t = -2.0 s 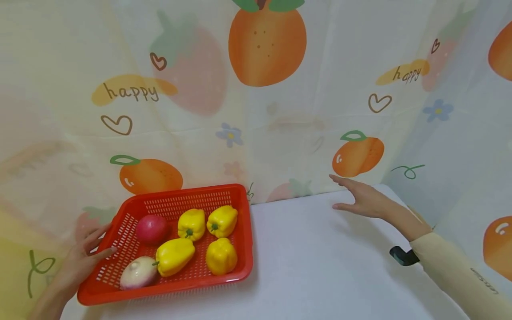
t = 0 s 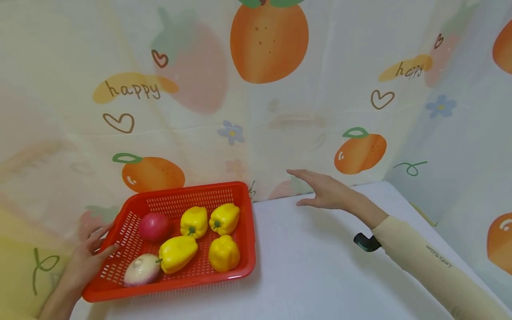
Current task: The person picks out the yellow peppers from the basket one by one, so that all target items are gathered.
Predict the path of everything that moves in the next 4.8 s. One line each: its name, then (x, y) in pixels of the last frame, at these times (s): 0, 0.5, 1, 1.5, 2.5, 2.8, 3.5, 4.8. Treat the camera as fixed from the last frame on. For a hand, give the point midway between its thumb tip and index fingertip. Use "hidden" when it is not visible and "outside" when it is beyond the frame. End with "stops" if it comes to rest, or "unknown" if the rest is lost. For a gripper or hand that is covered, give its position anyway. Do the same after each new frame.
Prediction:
right hand: (287, 189) (273, 192) (258, 196) (244, 201) (217, 216) (213, 220) (209, 225) (210, 224)

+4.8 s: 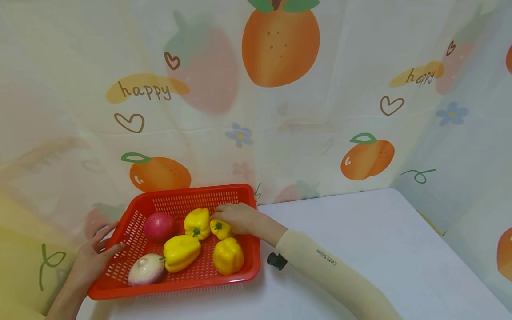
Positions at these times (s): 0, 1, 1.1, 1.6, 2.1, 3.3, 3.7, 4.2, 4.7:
yellow bell pepper: (222, 227) (222, 224) (222, 222) (224, 212) (228, 209) (244, 192) (256, 185) (268, 183) (272, 189)
right hand: (215, 226) (214, 223) (214, 222) (218, 209) (223, 204) (241, 188) (254, 180) (266, 180) (269, 186)

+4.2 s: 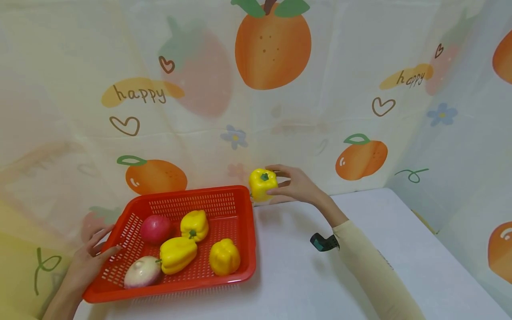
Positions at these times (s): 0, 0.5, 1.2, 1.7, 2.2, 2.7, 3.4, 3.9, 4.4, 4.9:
yellow bell pepper: (263, 184) (267, 190) (271, 203) (271, 208) stops
right hand: (261, 181) (264, 187) (268, 200) (267, 205) (267, 204) (270, 203) (271, 197) (269, 193) (268, 193) (259, 198)

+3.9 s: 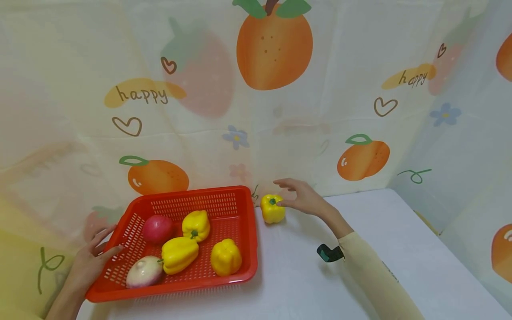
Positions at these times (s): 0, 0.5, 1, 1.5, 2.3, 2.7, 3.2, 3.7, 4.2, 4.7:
right hand: (271, 193) (270, 193) (260, 198) (245, 204) (215, 225) (202, 245) (202, 266) (208, 269) (211, 268) (209, 264)

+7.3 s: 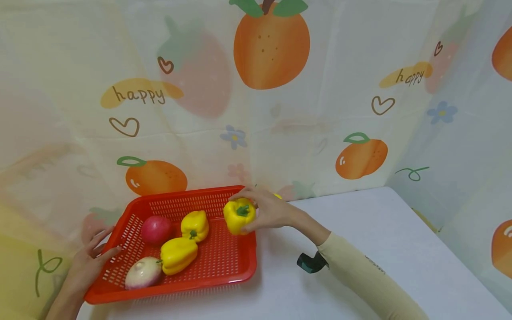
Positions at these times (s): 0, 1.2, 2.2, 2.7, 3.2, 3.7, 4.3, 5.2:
yellow bell pepper: (240, 216) (262, 203) (290, 193) (298, 193) (298, 199) (296, 203) stops
right hand: (231, 215) (252, 204) (282, 193) (290, 193) (290, 199) (288, 201) (289, 202) (291, 196)

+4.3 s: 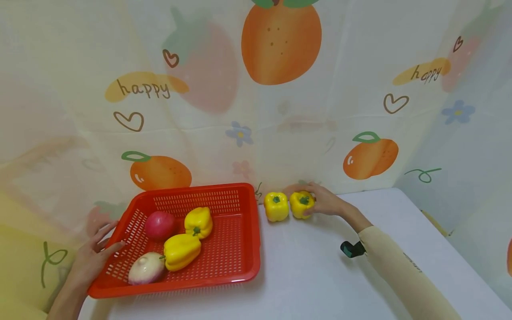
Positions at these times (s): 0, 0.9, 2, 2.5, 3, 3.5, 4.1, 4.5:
right hand: (294, 202) (297, 196) (297, 186) (286, 187) (270, 190) (253, 195) (237, 203) (223, 208)

